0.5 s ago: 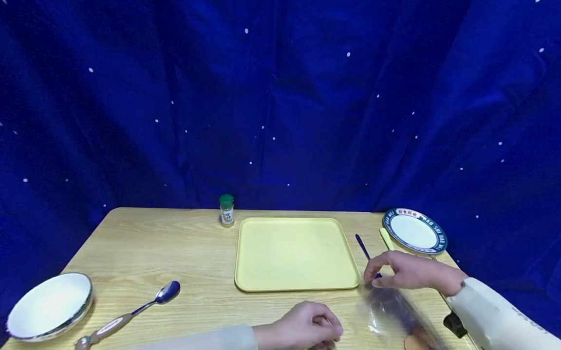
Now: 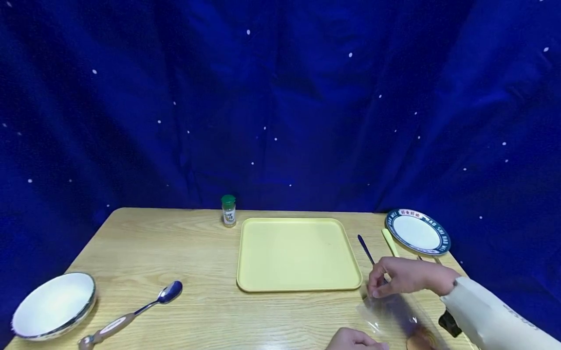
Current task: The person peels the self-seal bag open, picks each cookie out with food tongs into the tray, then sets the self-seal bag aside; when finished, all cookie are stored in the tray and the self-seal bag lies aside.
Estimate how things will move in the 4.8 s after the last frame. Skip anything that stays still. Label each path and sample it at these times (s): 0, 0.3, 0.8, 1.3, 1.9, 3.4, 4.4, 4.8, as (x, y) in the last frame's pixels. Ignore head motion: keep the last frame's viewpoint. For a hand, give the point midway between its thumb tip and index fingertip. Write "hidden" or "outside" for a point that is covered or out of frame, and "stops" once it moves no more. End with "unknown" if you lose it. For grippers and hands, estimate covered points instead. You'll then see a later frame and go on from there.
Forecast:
clear self-seal bag of cookies: (396, 319) (396, 320) (371, 324) (300, 329) (269, 334) (279, 328) (285, 329) (286, 329)
right hand: (369, 291) (370, 292) (364, 297) (326, 321) (305, 341) (307, 293) (314, 297) (313, 294)

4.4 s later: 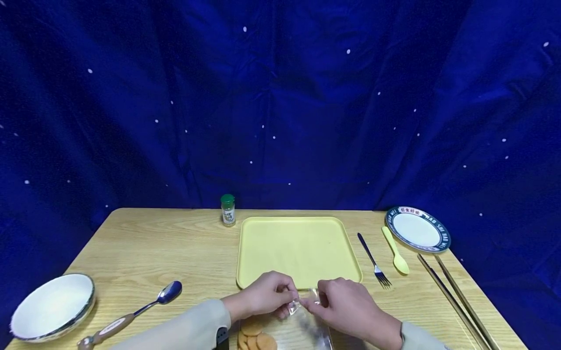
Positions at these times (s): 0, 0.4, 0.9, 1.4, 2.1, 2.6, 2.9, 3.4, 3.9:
left hand: (296, 293) (296, 293) (297, 294) (295, 293) (296, 293) (295, 292) (294, 291) (277, 296) (273, 299)
right hand: (314, 296) (313, 293) (309, 285) (308, 286) (316, 284) (309, 286) (312, 286) (316, 297) (329, 301)

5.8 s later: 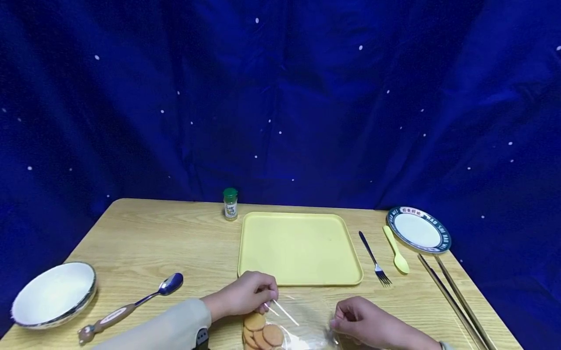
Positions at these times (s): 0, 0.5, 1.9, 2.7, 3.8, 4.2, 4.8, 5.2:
clear self-seal bag of cookies: (289, 326) (293, 323) (296, 324) (297, 328) (295, 322) (299, 327) stops
left hand: (277, 292) (277, 292) (275, 297) (275, 297) (277, 288) (276, 316) (271, 324) (272, 313)
right hand: (334, 321) (332, 316) (347, 327) (357, 348) (329, 314) (330, 305) (329, 306) (335, 308)

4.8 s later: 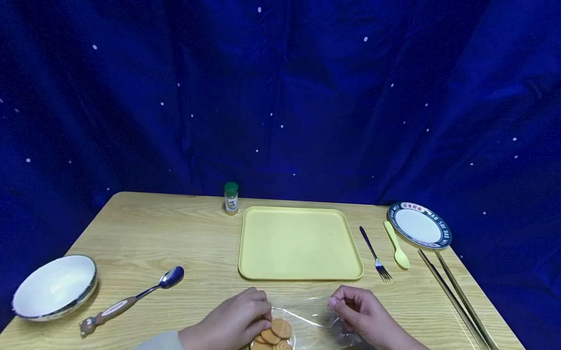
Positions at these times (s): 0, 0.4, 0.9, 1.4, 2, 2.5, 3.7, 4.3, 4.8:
clear self-seal bag of cookies: (302, 324) (304, 322) (307, 322) (302, 317) stops
metal food tongs: (458, 297) (458, 297) (458, 297) (457, 296) (456, 296) (425, 300) (350, 307) (329, 304) (340, 304)
round brown chocolate-chip cookie: (281, 329) (284, 327) (288, 321) (284, 315) (284, 315) (284, 315) (284, 315) (283, 306) (289, 306)
left hand: (272, 318) (272, 307) (275, 296) (274, 298) (269, 292) stops
right hand: (330, 301) (335, 302) (347, 298) (451, 294) (467, 308) (439, 304) (367, 304) (350, 299) (361, 304)

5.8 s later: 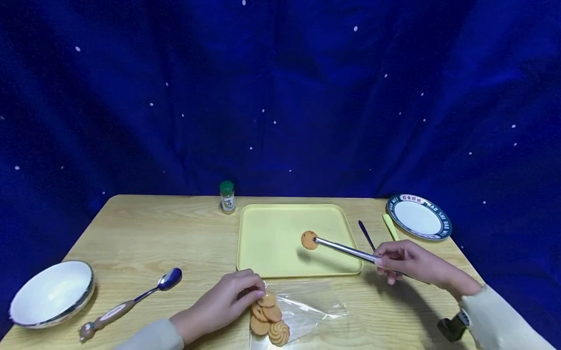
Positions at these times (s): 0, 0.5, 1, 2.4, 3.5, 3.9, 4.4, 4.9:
metal food tongs: (359, 255) (305, 231) (301, 227) (390, 275) (321, 299) (314, 299) (325, 297) (331, 298)
round brown chocolate-chip cookie: (309, 240) (266, 219) stops
right hand: (374, 260) (314, 235) (312, 232) (408, 278) (338, 295) (333, 298) (342, 297) (344, 297)

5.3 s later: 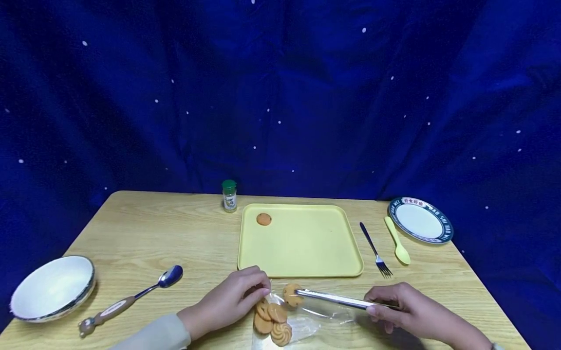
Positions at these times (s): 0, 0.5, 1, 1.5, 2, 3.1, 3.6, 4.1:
metal food tongs: (347, 301) (408, 296) (362, 241) (334, 233) (333, 230) (391, 261) (399, 304) (345, 305)
round golden chocolate-chip cookie: (294, 294) (351, 280) (319, 222) (299, 218) stops
right hand: (367, 305) (435, 304) (375, 249) (342, 240) (341, 236) (406, 268) (417, 306) (365, 304)

